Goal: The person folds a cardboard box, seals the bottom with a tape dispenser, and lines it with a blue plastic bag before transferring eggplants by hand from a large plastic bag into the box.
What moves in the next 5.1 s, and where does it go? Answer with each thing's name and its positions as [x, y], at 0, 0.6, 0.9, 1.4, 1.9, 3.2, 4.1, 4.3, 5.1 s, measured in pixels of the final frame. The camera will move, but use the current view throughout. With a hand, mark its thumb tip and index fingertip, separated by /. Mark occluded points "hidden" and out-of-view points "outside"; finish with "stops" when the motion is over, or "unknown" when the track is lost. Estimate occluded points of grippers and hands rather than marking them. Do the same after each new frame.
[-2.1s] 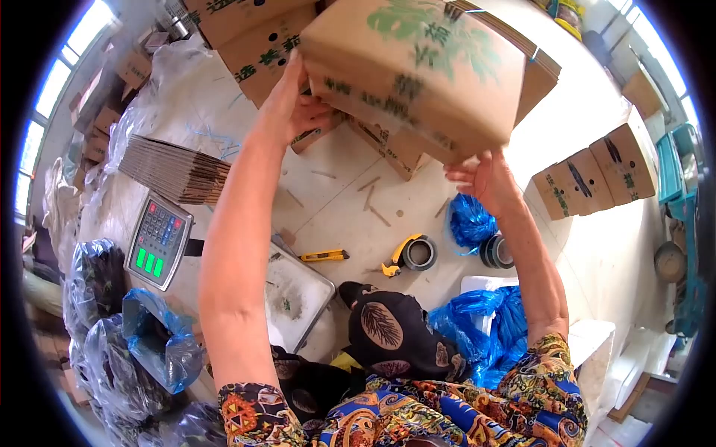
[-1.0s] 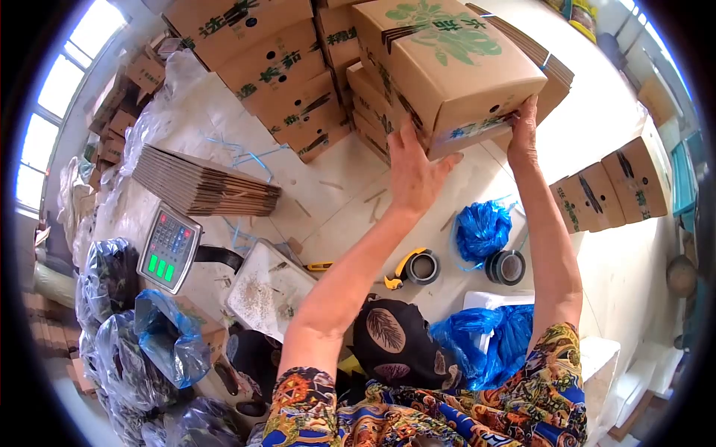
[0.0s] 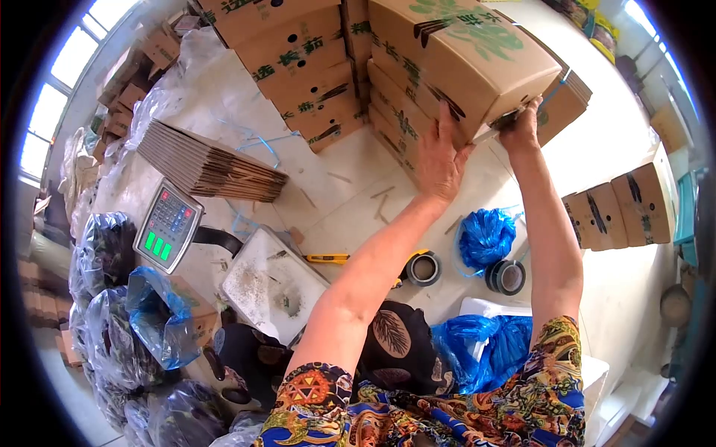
foldable cardboard box: hidden hidden hidden [180, 159] [194, 150] [216, 140] [288, 164] [221, 127] [220, 362]
left hand: [467, 150]/[440, 105] [434, 199]/[425, 177] [319, 284]/[321, 266] [259, 364]/[252, 335] [249, 376]/[240, 347] [271, 390]/[270, 365] [279, 375]/[273, 352] [286, 373]/[285, 350] [138, 311]/[133, 307]
right hand: [540, 94]/[511, 84] [522, 119]/[507, 116] [356, 196]/[356, 205] [199, 148]/[213, 143] [200, 142]/[212, 130] [244, 138]/[252, 133] [327, 177]/[339, 160] [305, 188]/[317, 168] [256, 385]/[260, 366]

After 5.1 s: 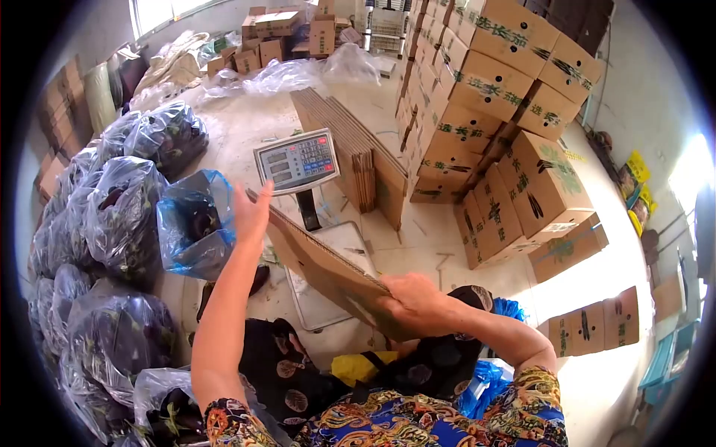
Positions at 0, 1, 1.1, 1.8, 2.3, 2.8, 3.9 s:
foldable cardboard box: [333, 274] [328, 260] [326, 260] [308, 265] [310, 268] [307, 265] [326, 270]
left hand: [265, 185]/[242, 182] [238, 234]/[229, 212] [240, 234]/[233, 214] [266, 249]/[265, 231] [246, 291]/[246, 262] [244, 247]/[239, 238] [266, 232]/[265, 227]
right hand: [382, 299]/[385, 290] [386, 221]/[387, 217] [384, 218]/[383, 208] [329, 246]/[322, 233] [302, 278]/[279, 251] [316, 245]/[322, 215] [354, 233]/[354, 205]

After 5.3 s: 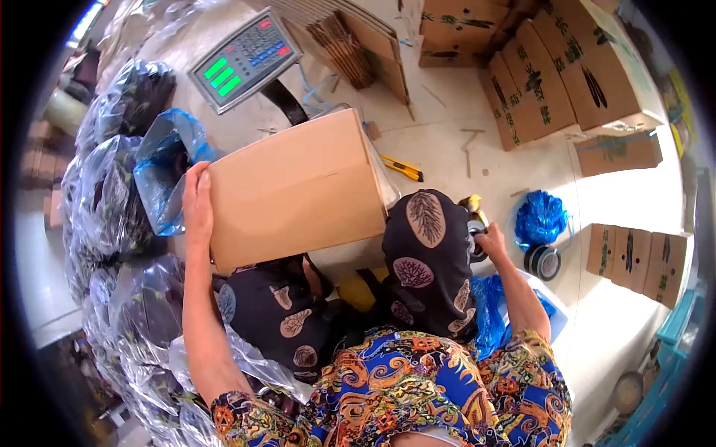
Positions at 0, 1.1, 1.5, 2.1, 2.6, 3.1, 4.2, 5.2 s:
foldable cardboard box: [296, 190] [290, 198] [286, 204] [251, 247] [251, 247] [251, 247] [321, 187] [275, 211]
yellow tape dispenser: [474, 227] [331, 118] [247, 163] [242, 178] [228, 189] [243, 193] [245, 192] [368, 156]
left hand: [204, 174]/[207, 165] [221, 174]/[219, 162] [219, 173]/[219, 160] [193, 187]/[207, 181] [197, 191]/[208, 194] [192, 224]/[196, 228] [257, 172]/[274, 165] [227, 176]/[233, 155]
right hand: [475, 237]/[487, 229] [327, 135]/[340, 87] [261, 192]/[248, 140] [259, 205]/[242, 156] [250, 212]/[230, 164] [266, 212]/[239, 168] [261, 206]/[237, 171] [399, 176]/[385, 131]

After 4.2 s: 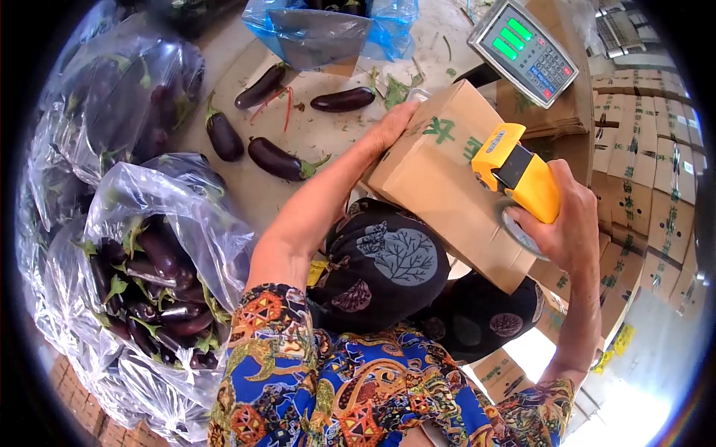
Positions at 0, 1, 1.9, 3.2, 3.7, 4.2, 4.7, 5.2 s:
foldable cardboard box: [453, 184] [483, 202] [507, 212] [497, 214] [496, 213] [490, 208] [462, 199] [449, 191]
yellow tape dispenser: [517, 184] [554, 250] [512, 244] [536, 252] [469, 267] hidden hidden hidden
yellow utility knife: hidden hidden hidden hidden [466, 212] [467, 207] [468, 202] [471, 247]
left hand: [416, 105]/[423, 114] [455, 106]/[472, 99] [479, 105]/[461, 68] [475, 107]/[463, 73] [479, 102]/[465, 69] [481, 96]/[459, 71] [427, 69]/[409, 50] [415, 60]/[400, 49]
right hand: [516, 211]/[548, 184] [552, 275]/[574, 255] [501, 257]/[520, 242] [501, 251]/[507, 238] [469, 272]/[473, 266] [541, 221]/[535, 203] [467, 209]/[474, 204] [459, 258]/[460, 259]

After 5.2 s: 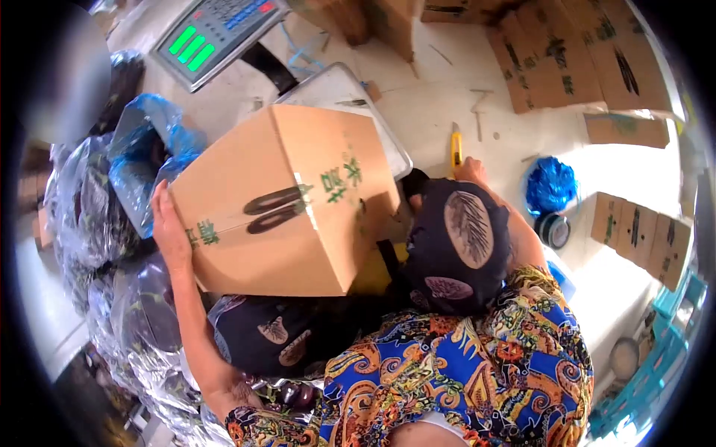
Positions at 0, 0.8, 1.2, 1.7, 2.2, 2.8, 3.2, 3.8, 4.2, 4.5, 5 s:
foldable cardboard box: [282, 201] [273, 179] [268, 190] [280, 201] [363, 192] [340, 164] stops
yellow utility knife: [456, 148] [442, 172] stops
left hand: [162, 194]/[165, 183] [166, 190]/[165, 179] [158, 206]/[161, 192] [165, 209]/[174, 190] [336, 331]/[340, 314] [365, 344]/[367, 337] [367, 357]/[367, 343] [369, 338]/[375, 319] [394, 316]/[398, 305] [402, 313]/[403, 302] [395, 314]/[397, 297]
right hand: [458, 167]/[463, 166] [429, 113]/[433, 107] [348, 105]/[366, 97] [336, 84]/[280, 21] [341, 218]/[323, 215] [447, 328]/[448, 326] [457, 328]/[450, 322] [457, 328]/[454, 316] [451, 337]/[444, 320] [454, 316]/[452, 300] [429, 319]/[425, 303]

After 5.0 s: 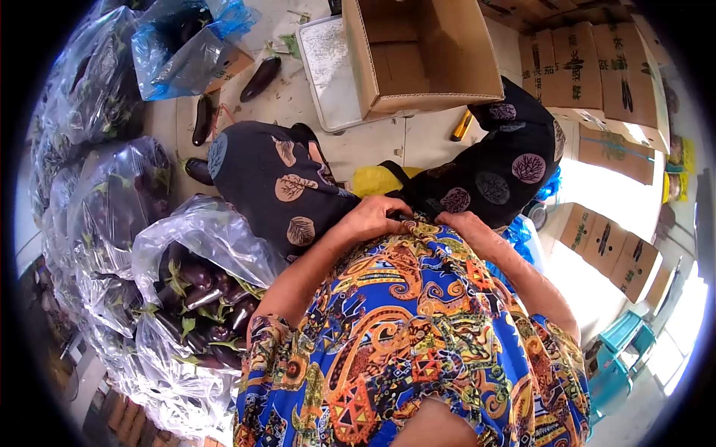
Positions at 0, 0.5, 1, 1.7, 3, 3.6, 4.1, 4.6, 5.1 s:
foldable cardboard box: [421, 56] [421, 56] [421, 56] [421, 56] [421, 56] [421, 56] [421, 56] [421, 56] [429, 35]
left hand: [406, 229]/[408, 215] [389, 227]/[394, 207] [335, 259]/[340, 238] [333, 266]/[330, 259] [427, 266]/[440, 257] [441, 265]/[448, 263] [432, 268]/[449, 266] [408, 226]/[417, 215] [375, 6]/outside
right hand: [441, 241]/[438, 225] [436, 233]/[432, 218] [431, 226]/[421, 217] [411, 225]/[406, 216] [434, 229]/[434, 221] [475, 260]/[473, 243] [453, 229]/[442, 220] [452, 245]/[443, 230] [466, 23]/[478, 19]

